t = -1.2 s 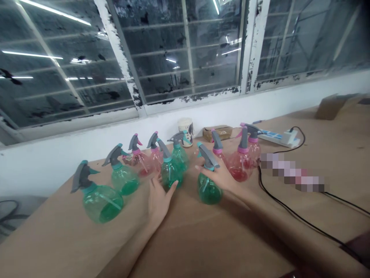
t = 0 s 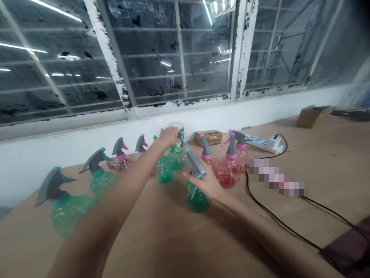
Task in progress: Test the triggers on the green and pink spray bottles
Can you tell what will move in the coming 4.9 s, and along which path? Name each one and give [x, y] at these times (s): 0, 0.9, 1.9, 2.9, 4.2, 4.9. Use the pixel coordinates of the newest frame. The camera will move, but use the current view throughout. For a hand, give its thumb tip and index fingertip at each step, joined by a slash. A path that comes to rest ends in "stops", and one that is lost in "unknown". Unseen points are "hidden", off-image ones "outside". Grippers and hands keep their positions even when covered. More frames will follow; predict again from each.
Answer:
green spray bottle: [198, 190] [196, 193] [196, 193] [196, 193] [184, 191] [182, 193]
green spray bottle: [175, 154] [153, 175] [156, 177] stops
pink spray bottle: [123, 161] [123, 161] [123, 161] [129, 174] stops
left hand: [181, 137]/[181, 130] [149, 143]/[143, 152] [128, 135]/[126, 133] [133, 146]/[127, 144] [167, 221]/[170, 223] [166, 222]/[170, 223]
right hand: [185, 175]/[186, 161] [185, 178]/[185, 161] [186, 178]/[185, 160] [185, 179]/[184, 162] [174, 171]/[177, 171] [165, 178]/[165, 166]

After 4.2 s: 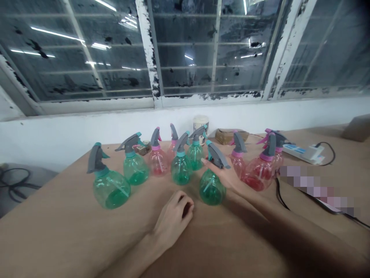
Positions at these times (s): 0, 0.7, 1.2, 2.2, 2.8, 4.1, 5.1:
left hand: [190, 206]/[193, 209] [189, 208]/[193, 209] [189, 207]/[193, 209] [190, 206]/[193, 209] [190, 206]/[193, 209] [190, 206]/[192, 199] [189, 206]/[192, 198]
right hand: [204, 160]/[206, 161] [197, 165]/[195, 154] [202, 164]/[199, 153] [204, 160]/[203, 153] [205, 158]/[206, 159] [206, 160]/[203, 153] [205, 160]/[207, 163]

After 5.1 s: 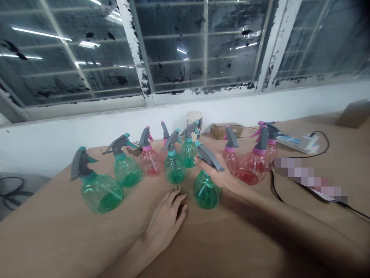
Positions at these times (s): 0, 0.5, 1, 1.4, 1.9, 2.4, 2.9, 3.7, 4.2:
green spray bottle: [207, 184] [205, 184] [206, 184] [207, 184] [204, 187] [204, 187] [203, 186] [202, 185] [201, 169]
left hand: [184, 206]/[186, 197] [185, 206]/[187, 198] [184, 205]/[187, 197] [184, 205]/[187, 197] [184, 206]/[187, 198] [184, 206]/[186, 198] [184, 206]/[187, 198] [169, 185]/[161, 179] [182, 175]/[163, 160]
right hand: [195, 159]/[197, 162] [194, 161]/[192, 155] [195, 161]/[193, 155] [195, 159]/[196, 160] [193, 163]/[192, 158] [193, 164]/[190, 155] [193, 164]/[191, 158] [194, 160]/[191, 154] [191, 144]/[196, 139]

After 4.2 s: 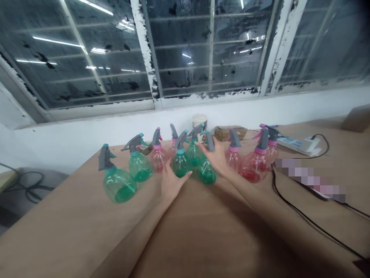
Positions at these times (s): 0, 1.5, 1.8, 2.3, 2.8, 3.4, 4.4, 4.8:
green spray bottle: [208, 164] [210, 146] stops
green spray bottle: [181, 160] [192, 181] [205, 188] [212, 188] [214, 188] [213, 184] [208, 177] [208, 178]
left hand: [190, 172]/[172, 158] [199, 192]/[181, 174] [207, 205]/[197, 183] [210, 213]/[209, 193] [207, 210]/[205, 190] [199, 200]/[196, 186] [194, 197]/[192, 185] [194, 197]/[192, 186]
right hand: [198, 143]/[202, 139] [192, 178]/[206, 147] [195, 170]/[201, 151] [203, 165]/[202, 157] [202, 165]/[203, 161] [202, 160]/[204, 163] [197, 159]/[196, 157] [198, 157]/[201, 164]

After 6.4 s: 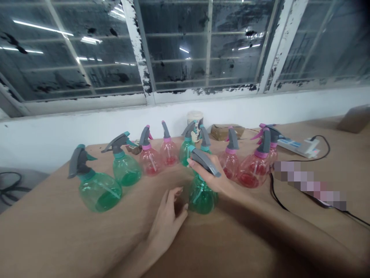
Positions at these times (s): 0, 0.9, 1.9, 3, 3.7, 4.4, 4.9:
right hand: [190, 162]/[194, 169] [191, 166]/[188, 161] stops

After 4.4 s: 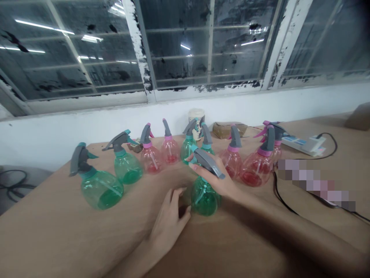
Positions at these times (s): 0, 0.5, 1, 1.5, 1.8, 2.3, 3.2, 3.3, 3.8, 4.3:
green spray bottle: [205, 190] [205, 190] [175, 172] [175, 165] stops
green spray bottle: [101, 184] [101, 184] [101, 184] [101, 184] [101, 184] [90, 197] [228, 218] [226, 212] [209, 193] [200, 192]
left hand: [184, 207]/[186, 192] [186, 208]/[187, 194] [171, 187]/[165, 175] [165, 195]/[162, 178] [99, 207]/[88, 199] [101, 202]/[87, 191] [242, 254]/[213, 201] [230, 244]/[210, 199] [180, 197]/[180, 191] [183, 208]/[187, 209]
right hand: [193, 166]/[190, 162] [193, 166]/[189, 163] [161, 149]/[164, 148] [162, 147]/[169, 138] [163, 157]/[174, 141] [191, 200]/[194, 177] [214, 188]/[209, 175] [214, 185]/[208, 172] [199, 170]/[193, 160] [189, 169]/[184, 161]

